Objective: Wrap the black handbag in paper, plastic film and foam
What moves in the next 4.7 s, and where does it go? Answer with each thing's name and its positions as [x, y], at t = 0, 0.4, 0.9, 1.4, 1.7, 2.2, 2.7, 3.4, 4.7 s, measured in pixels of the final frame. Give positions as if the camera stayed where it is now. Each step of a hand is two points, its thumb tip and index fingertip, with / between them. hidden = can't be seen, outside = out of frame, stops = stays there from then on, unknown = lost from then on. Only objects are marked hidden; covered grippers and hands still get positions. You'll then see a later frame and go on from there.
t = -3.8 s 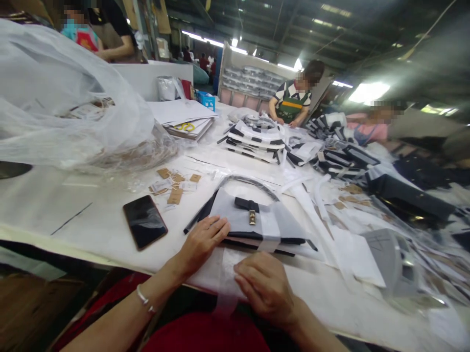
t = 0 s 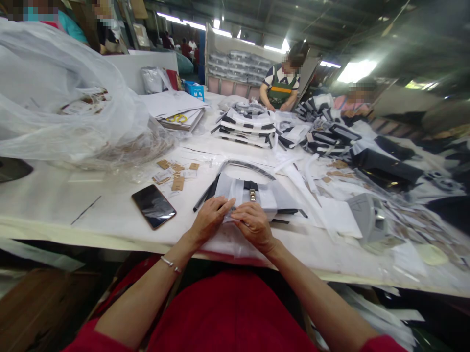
clear plastic film strip: [238, 230] [235, 222] [237, 224] [237, 236] [238, 239] [235, 229] [236, 230] [237, 204] [241, 199]
left hand: [224, 211]/[234, 202] [224, 211]/[234, 205] [225, 213]/[237, 204] [226, 215]/[236, 206] [232, 221]/[237, 208] [233, 214]/[239, 210] [236, 216]/[240, 211] [239, 216]/[231, 191] [243, 224]/[247, 213]
right hand: [235, 217]/[231, 217] [245, 261]/[238, 251] [238, 253]/[235, 259] [236, 214]/[238, 216] [234, 215]/[237, 215] [243, 261]/[235, 253] [237, 256]/[236, 263] [239, 200]/[240, 203] [242, 199]/[243, 200]

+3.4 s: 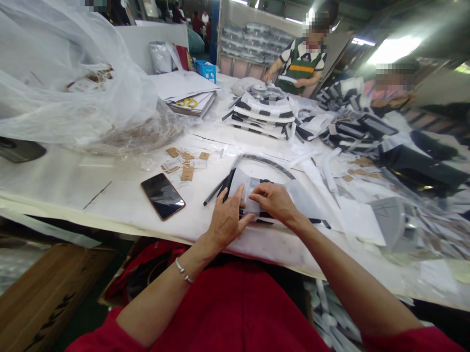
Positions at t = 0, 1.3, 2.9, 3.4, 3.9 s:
black handbag: [257, 196] [270, 198] [271, 200] [265, 198] [263, 200]
left hand: [252, 213]/[245, 186] [255, 222]/[260, 210] [254, 222]/[265, 211] [253, 223]/[261, 210] [252, 223]/[259, 209]

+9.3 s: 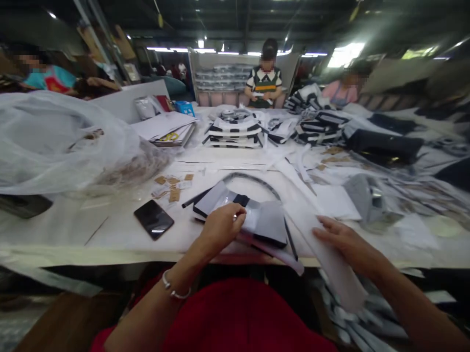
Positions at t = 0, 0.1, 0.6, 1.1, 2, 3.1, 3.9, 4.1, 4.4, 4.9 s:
black handbag: [245, 217] [246, 217] [242, 217] [246, 216] [245, 217] [242, 216] [245, 221] [247, 222] [249, 224] [246, 229]
white foam strip: hidden [322, 252] [293, 221] [314, 242] [302, 233] [282, 227] [295, 251] [292, 248] [289, 255] [258, 234]
left hand: [241, 214]/[245, 215] [243, 213]/[247, 214] [231, 210]/[231, 208] [252, 212]/[243, 212] [247, 209]/[247, 217] [242, 213]/[248, 216] [243, 222]/[241, 225] [241, 222]/[242, 229] [244, 223]/[242, 226] [229, 207]/[224, 210]

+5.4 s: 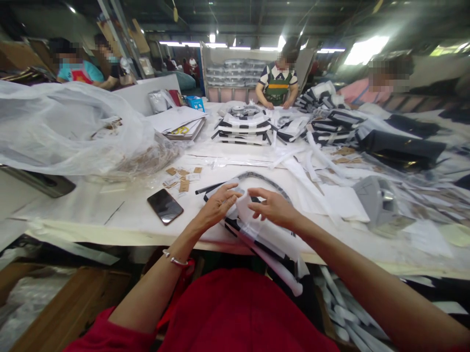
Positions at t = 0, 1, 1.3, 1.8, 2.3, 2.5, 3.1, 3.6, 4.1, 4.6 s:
black handbag: [251, 223] [250, 223] [251, 221] [249, 220] [250, 221] [250, 220] [249, 218] [244, 217] [245, 216] [247, 219]
white foam strip: [263, 229] [258, 229] [258, 228] [249, 222] [250, 224] [250, 223] [248, 218] [247, 217] [245, 214] [247, 217]
left hand: [236, 197]/[242, 196] [226, 203]/[229, 208] [230, 204]/[234, 206] [226, 197]/[230, 200] [230, 205]/[233, 203] [231, 207]/[232, 204] [232, 209]/[228, 206] [224, 199]/[223, 198] [218, 192]/[220, 188] [222, 196]/[224, 189]
right hand: [252, 205]/[247, 194] [240, 210]/[248, 208] [241, 207]/[247, 208] [242, 204]/[248, 205] [243, 205]/[246, 206] [245, 206]/[246, 206] [252, 220]/[250, 204] [266, 245]/[265, 212] [265, 245]/[264, 216] [268, 241]/[269, 220]

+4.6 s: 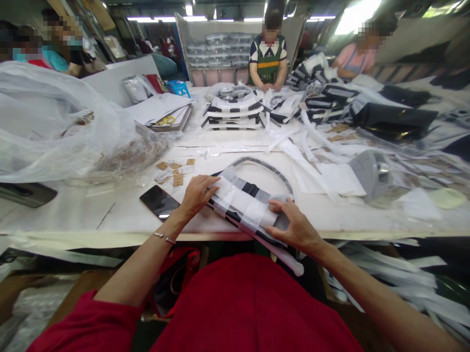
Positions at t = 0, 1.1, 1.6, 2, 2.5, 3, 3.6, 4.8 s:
black handbag: [246, 207] [244, 207] [246, 204] [246, 204] [247, 205] [247, 205] [247, 203] [270, 190]
white foam strip: [246, 205] [234, 218] [237, 210] [237, 209] [241, 211] [240, 209] [220, 205] [248, 180]
left hand: [218, 187]/[220, 179] [246, 209]/[249, 192] [246, 219]/[244, 200] [234, 219]/[238, 213] [235, 219]/[236, 216] [225, 215]/[233, 185] [233, 196]/[233, 180] [181, 182]/[177, 180]
right hand: [269, 226]/[269, 206] [242, 231]/[247, 189] [247, 229]/[244, 208] [259, 231]/[260, 212] [260, 234]/[260, 220] [261, 232]/[264, 216] [254, 234]/[247, 208] [253, 209]/[244, 193]

